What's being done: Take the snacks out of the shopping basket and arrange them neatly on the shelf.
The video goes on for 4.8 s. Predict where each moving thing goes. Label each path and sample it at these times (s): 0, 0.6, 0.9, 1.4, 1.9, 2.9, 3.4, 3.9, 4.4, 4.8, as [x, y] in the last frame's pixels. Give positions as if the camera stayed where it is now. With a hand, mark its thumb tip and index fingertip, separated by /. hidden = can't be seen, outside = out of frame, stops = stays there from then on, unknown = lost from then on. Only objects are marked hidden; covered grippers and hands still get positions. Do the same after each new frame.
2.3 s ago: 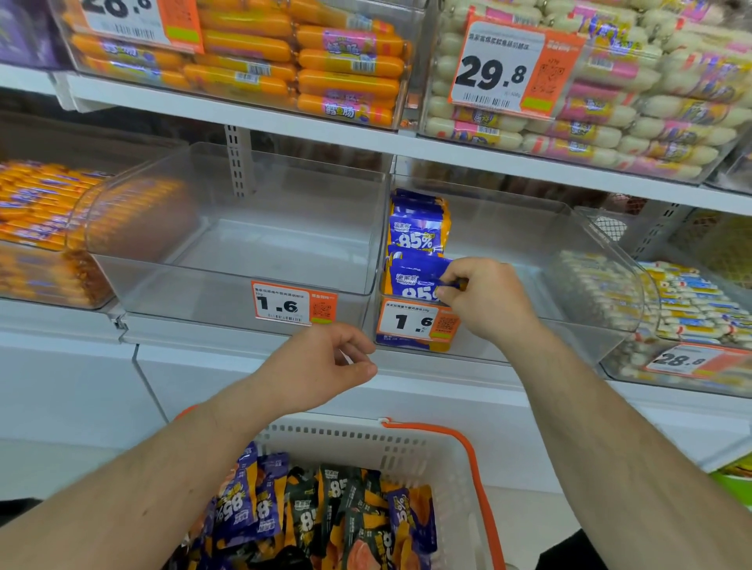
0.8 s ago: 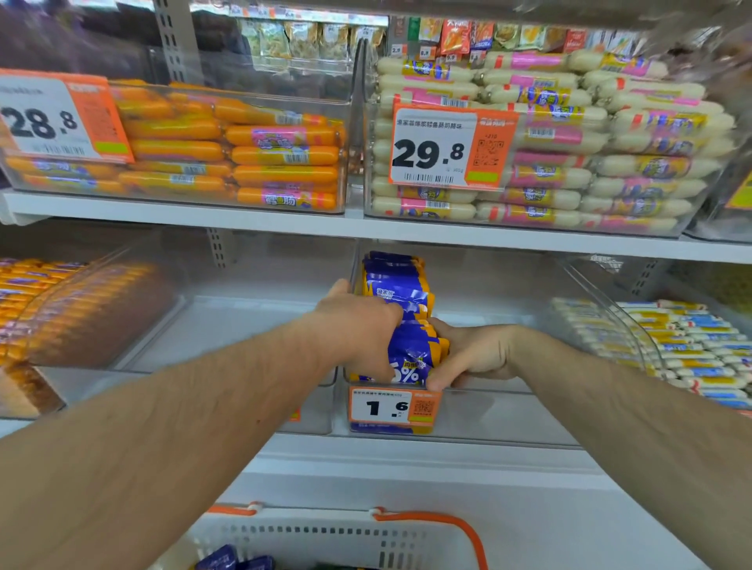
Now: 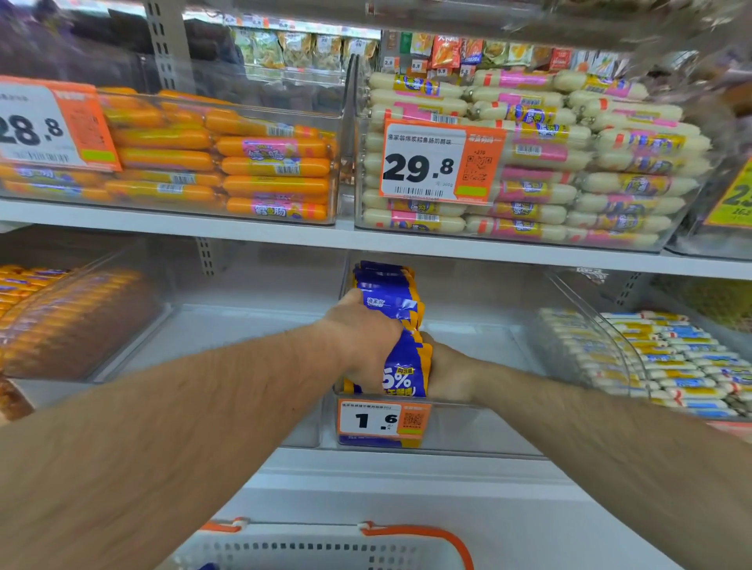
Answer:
purple 85% snack packet: [402, 370] [403, 369] [402, 375] [402, 374] [398, 372] [390, 385] [371, 390] stops
purple 85% snack packet: outside outside outside outside outside outside outside outside outside [294, 516]
row of purple snack packets: [390, 296] [399, 305] [389, 308] [384, 306] [385, 305] [379, 307] stops
left hand: [390, 384]/[390, 342] [407, 381]/[396, 277] [392, 384]/[380, 289] [390, 379]/[376, 291] [388, 377]/[376, 287] [378, 402]/[386, 317] outside/[302, 505] outside outside/[283, 504] [262, 527]/[260, 505]
right hand: [383, 369]/[380, 365] [434, 274]/[410, 310] [420, 263]/[402, 309] [411, 262]/[374, 297] [419, 281]/[370, 325] [414, 320]/[423, 334] [326, 546]/[329, 564] outside [360, 541]/[354, 545] [350, 535]/[355, 534]

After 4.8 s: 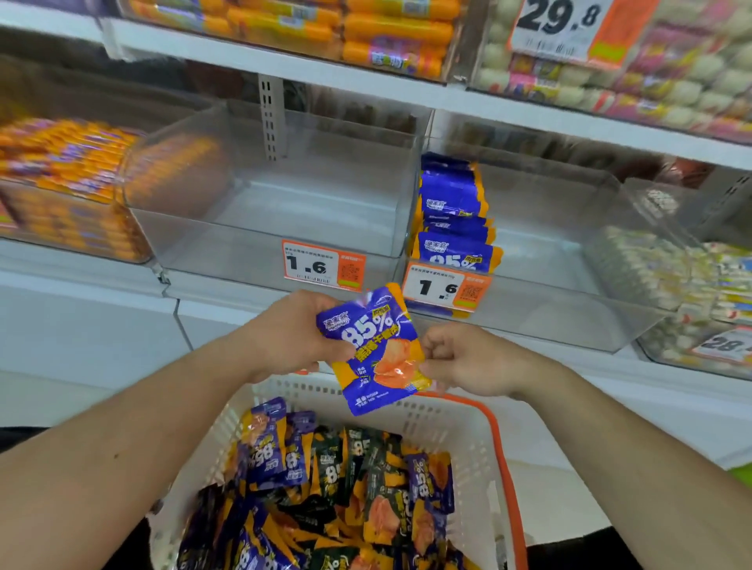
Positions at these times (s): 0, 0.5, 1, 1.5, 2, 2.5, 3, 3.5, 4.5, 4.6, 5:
purple 85% snack packet: [376, 349] [486, 237] [450, 253] [449, 255] [450, 255] [450, 256] [450, 256] [450, 256] [450, 256] [450, 256] hidden
purple 85% snack packet: [427, 527] [427, 527] [427, 527] [427, 527] [427, 527] [427, 527] [427, 533] [388, 397] [517, 218] [508, 220] [448, 250]
left hand: [352, 352]/[350, 336] [406, 274]/[402, 246] [400, 318]/[399, 297] [403, 335]/[404, 316] [403, 354]/[407, 335] [383, 445]/[389, 427] [382, 449]/[386, 424] [353, 394]/[335, 373] [389, 306]/[381, 277] [390, 311]/[384, 285] [389, 340]/[389, 319]
right hand: [419, 371]/[422, 372] [506, 240]/[511, 228] [464, 257]/[463, 252] [475, 250]/[484, 261] [449, 267]/[478, 236] [407, 456]/[406, 467] [439, 512]/[429, 514] [429, 389]/[433, 381] [536, 227]/[542, 221] [528, 225]/[532, 220] [460, 257]/[468, 274]

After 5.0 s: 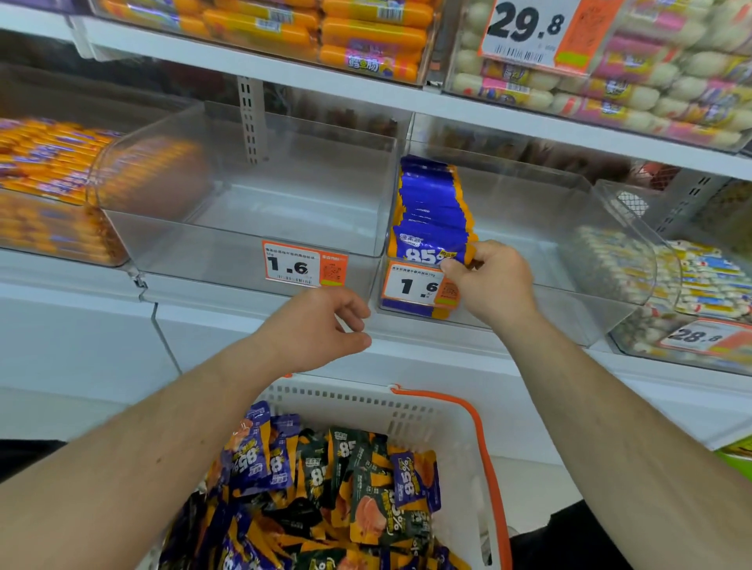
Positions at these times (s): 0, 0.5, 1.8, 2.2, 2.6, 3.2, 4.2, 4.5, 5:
purple 85% snack packet: hidden outside [383, 451] [367, 374] [338, 376] [462, 229] [430, 251] [431, 252] [438, 254]
left hand: [372, 338]/[371, 317] [368, 393]/[373, 373] [340, 431]/[332, 404] [337, 401]/[331, 401] [349, 339]/[355, 336] [377, 315]/[362, 279] [379, 356]/[373, 329] [380, 361]/[375, 335] [378, 387]/[373, 361]
right hand: [440, 256]/[449, 273] [454, 274]/[466, 264] [402, 418]/[401, 420] [404, 379]/[394, 373] [407, 345]/[420, 346] [487, 240]/[489, 229] [447, 249]/[454, 262] [462, 240]/[475, 262] [472, 259]/[488, 249]

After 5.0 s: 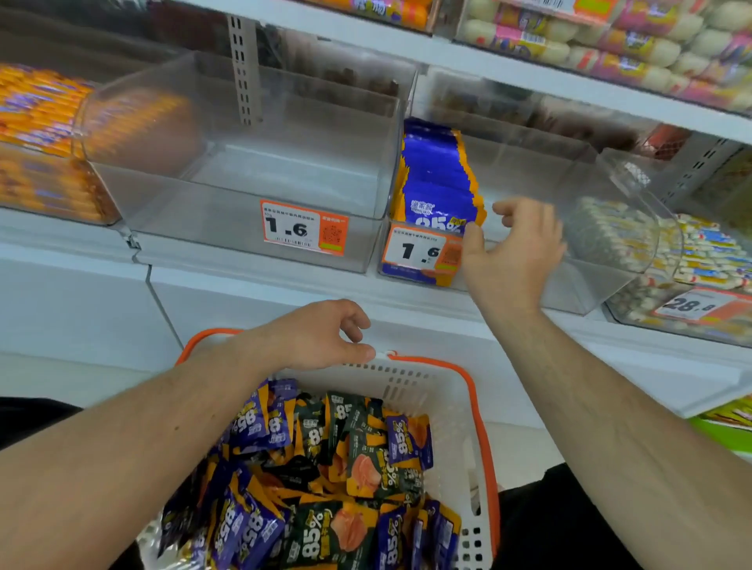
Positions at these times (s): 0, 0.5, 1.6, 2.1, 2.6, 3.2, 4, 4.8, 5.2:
purple 85% snack packet: [392, 536] [392, 536] [359, 337] [417, 234] [463, 188] [433, 215] stops
purple 85% snack packet: hidden hidden hidden hidden hidden hidden [402, 539] [369, 423] [355, 346]
left hand: [377, 349]/[372, 325] [367, 423]/[365, 397] [362, 315]/[354, 311] [377, 278]/[382, 264] [378, 293]/[375, 281] [386, 322]/[383, 310] [348, 441]/[348, 412] [334, 434]/[311, 403] [328, 346]/[324, 348]
right hand: [475, 222]/[492, 212] [396, 481]/[390, 479] [401, 304]/[406, 302] [450, 224]/[451, 228] [499, 183]/[502, 184] [451, 219]/[456, 210] [402, 465]/[400, 472] [394, 403]/[393, 405] [378, 368]/[370, 357]

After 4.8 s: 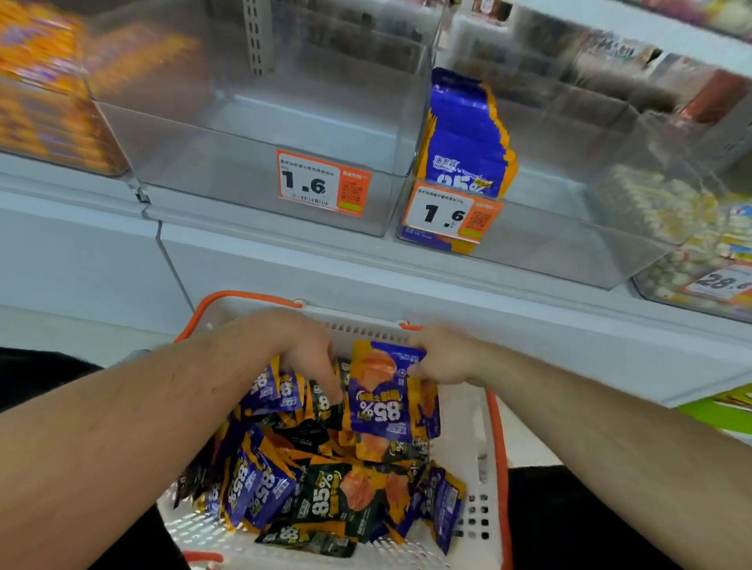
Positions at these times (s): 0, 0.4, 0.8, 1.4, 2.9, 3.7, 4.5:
purple 85% snack packet: [383, 390] [373, 312] [367, 298] [442, 206] [477, 150] [468, 176] [457, 185]
left hand: [348, 399]/[324, 369] [344, 312]/[339, 313] [375, 273]/[377, 267] [398, 250]/[392, 241] [397, 260]/[394, 238] [452, 183]/[464, 112] [467, 71]/[442, 119]
right hand: [407, 372]/[407, 373] [395, 336]/[387, 324] [421, 290]/[436, 274] [487, 196]/[488, 198] [518, 133]/[515, 140] [492, 167]/[487, 159] [527, 96]/[448, 142]

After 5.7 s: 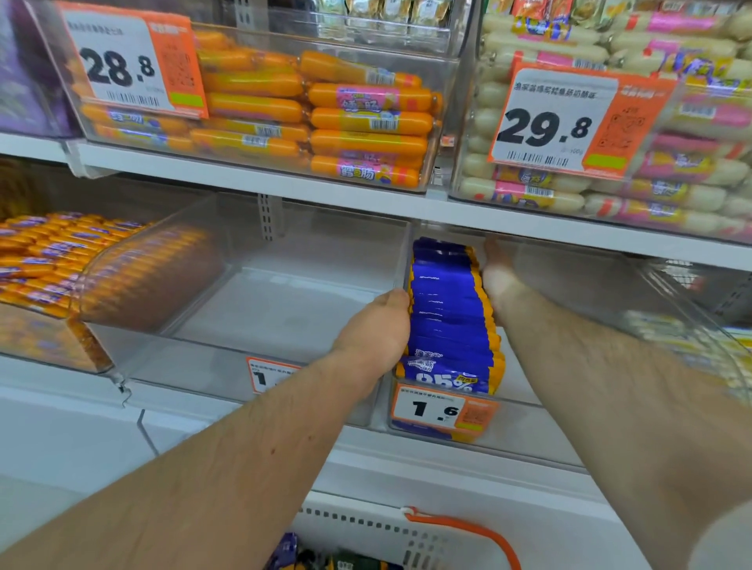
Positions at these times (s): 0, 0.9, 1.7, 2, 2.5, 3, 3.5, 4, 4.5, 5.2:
purple 85% snack packet: outside outside outside outside outside [394, 527] [429, 431] [479, 341] [472, 343] [443, 352]
left hand: [399, 288]/[418, 314] [400, 291]/[417, 319] [384, 526]/[395, 520] outside outside outside/[365, 569] [413, 495]/[411, 455] [446, 365]/[435, 322] [436, 367]/[410, 326] [435, 340]/[431, 336]
right hand: [493, 234]/[469, 279] [504, 269]/[444, 316] [454, 445]/[444, 491] outside outside [413, 515]/[419, 536] [447, 416]/[459, 413] [508, 335]/[527, 359] [504, 329]/[516, 350] [452, 338]/[463, 348]

